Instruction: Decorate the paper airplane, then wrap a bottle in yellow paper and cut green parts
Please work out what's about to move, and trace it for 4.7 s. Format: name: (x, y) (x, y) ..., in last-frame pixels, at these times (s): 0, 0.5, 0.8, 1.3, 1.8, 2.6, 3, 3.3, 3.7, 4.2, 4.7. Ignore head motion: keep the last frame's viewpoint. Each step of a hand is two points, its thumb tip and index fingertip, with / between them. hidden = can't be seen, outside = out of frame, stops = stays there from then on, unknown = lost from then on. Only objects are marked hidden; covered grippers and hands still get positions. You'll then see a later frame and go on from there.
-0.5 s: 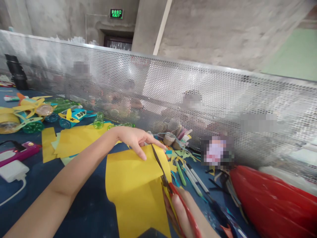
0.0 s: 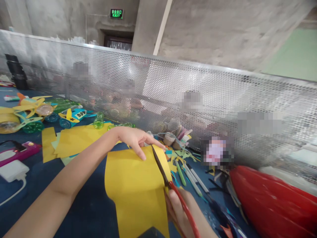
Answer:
yellow paper sheet: (137, 192) (135, 188) (131, 184) (132, 186) (136, 187) (147, 158) (153, 145) (156, 148) (151, 142) (162, 154) (166, 165)
red and yellow scissors: (168, 184) (180, 176) (194, 168) (189, 176) (192, 177) stops
yellow paper strip: hidden (168, 156) (164, 162) (167, 162) (169, 181) (177, 161) stops
clear plastic bottle: hidden (151, 146) (151, 146) (151, 146) (151, 146) (151, 146) (151, 146) (151, 146) (149, 153) (166, 168) (176, 167)
left hand: (145, 162)/(167, 149) (141, 154)/(160, 142) (138, 147)/(153, 140) (139, 149)/(156, 142) (143, 148)/(157, 140) (144, 132)/(148, 126) (139, 133)/(140, 133) (157, 141)/(147, 138) (150, 141)/(148, 141) (157, 144)/(155, 151) (163, 152)/(159, 145)
right hand: (164, 184)/(170, 204) (169, 183)/(181, 190) (190, 166)/(194, 175) (194, 176)/(197, 173) (166, 182)/(164, 169) (164, 174)/(171, 158) (162, 176)/(163, 167) (163, 177)/(161, 169) (161, 179)/(158, 172) (168, 170)/(169, 166) (163, 176)/(160, 165)

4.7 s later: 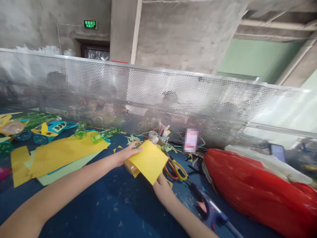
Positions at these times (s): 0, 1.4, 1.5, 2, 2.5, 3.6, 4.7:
yellow paper sheet: (149, 161) (138, 158) (139, 158) (143, 161) (135, 169) stops
clear plastic bottle: (141, 157) (125, 165) (125, 165) (123, 165) (125, 167) (133, 159) (129, 158)
left hand: (144, 149)/(142, 145) (134, 163)/(142, 158) (135, 163)/(142, 157) (136, 168)/(142, 156) (130, 165)/(141, 166) (136, 162)/(143, 163) (141, 159)/(142, 158)
right hand: (146, 171)/(144, 162) (139, 181)/(143, 164) (140, 181)/(143, 164) (141, 181)/(143, 166) (134, 191)/(136, 168) (131, 193)/(135, 170) (139, 200)/(138, 172)

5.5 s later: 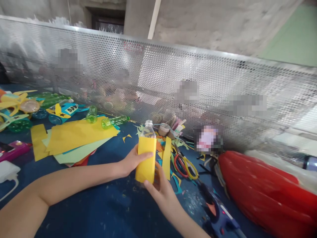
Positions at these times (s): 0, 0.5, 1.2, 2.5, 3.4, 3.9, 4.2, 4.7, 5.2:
yellow paper sheet: (146, 159) (150, 159) (153, 155) (155, 166) (155, 166) (157, 161) (156, 162) (149, 164) (146, 160)
clear plastic bottle: (146, 157) (150, 157) (153, 155) (155, 166) (155, 166) (159, 161) (157, 163) (151, 164) (148, 160)
blue hot glue gun: (219, 210) (219, 210) (219, 210) (219, 210) (219, 210) (219, 210) (219, 210) (217, 209) (236, 197)
left hand: (153, 153)/(149, 147) (156, 158)/(152, 145) (154, 157)/(157, 158) (157, 171)/(156, 153) (156, 172)/(155, 153) (152, 183)/(151, 146) (148, 179)/(152, 155) (138, 175)/(146, 158) (140, 168)/(144, 153)
right hand: (147, 178)/(151, 162) (151, 171)/(154, 160) (170, 156)/(164, 155) (164, 162)/(162, 154) (165, 162)/(161, 155) (165, 160)/(167, 152) (165, 163)/(164, 155) (212, 205)/(229, 237) (239, 210)/(237, 210)

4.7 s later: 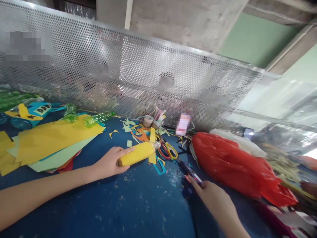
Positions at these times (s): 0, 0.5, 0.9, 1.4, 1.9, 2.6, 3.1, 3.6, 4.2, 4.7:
yellow paper sheet: (137, 154) (134, 151) (133, 151) (131, 153) (137, 149) (137, 149) (134, 153) (135, 153) (131, 152) (134, 153)
blue hot glue gun: (192, 177) (204, 165) (176, 160) (152, 160) (139, 158) (139, 157) (156, 150) (163, 148) (145, 156) (153, 150)
left hand: (128, 166)/(134, 149) (129, 160)/(132, 145) (126, 158)/(130, 143) (127, 161)/(131, 145) (129, 163)/(131, 148) (128, 163)/(132, 147) stops
right hand: (189, 176)/(200, 195) (205, 174)/(205, 175) (167, 163)/(164, 164) (146, 165)/(149, 176) (134, 164)/(139, 177) (136, 163)/(142, 175) (153, 154)/(161, 171) (159, 151)/(167, 168) (141, 162)/(148, 175) (151, 155)/(157, 169)

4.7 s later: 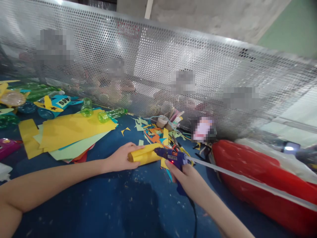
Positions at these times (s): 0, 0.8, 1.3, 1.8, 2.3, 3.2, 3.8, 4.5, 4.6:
blue hot glue gun: (173, 157) (161, 161) (169, 159) (210, 175) (213, 182) (219, 183) stops
right hand: (166, 160)/(173, 177) (153, 164)/(157, 177) (162, 162)/(167, 177) (207, 169)/(200, 172) (214, 176)/(205, 180) (156, 160)/(153, 149) (164, 154)/(166, 144) (166, 152)/(168, 147) (165, 152)/(169, 148)

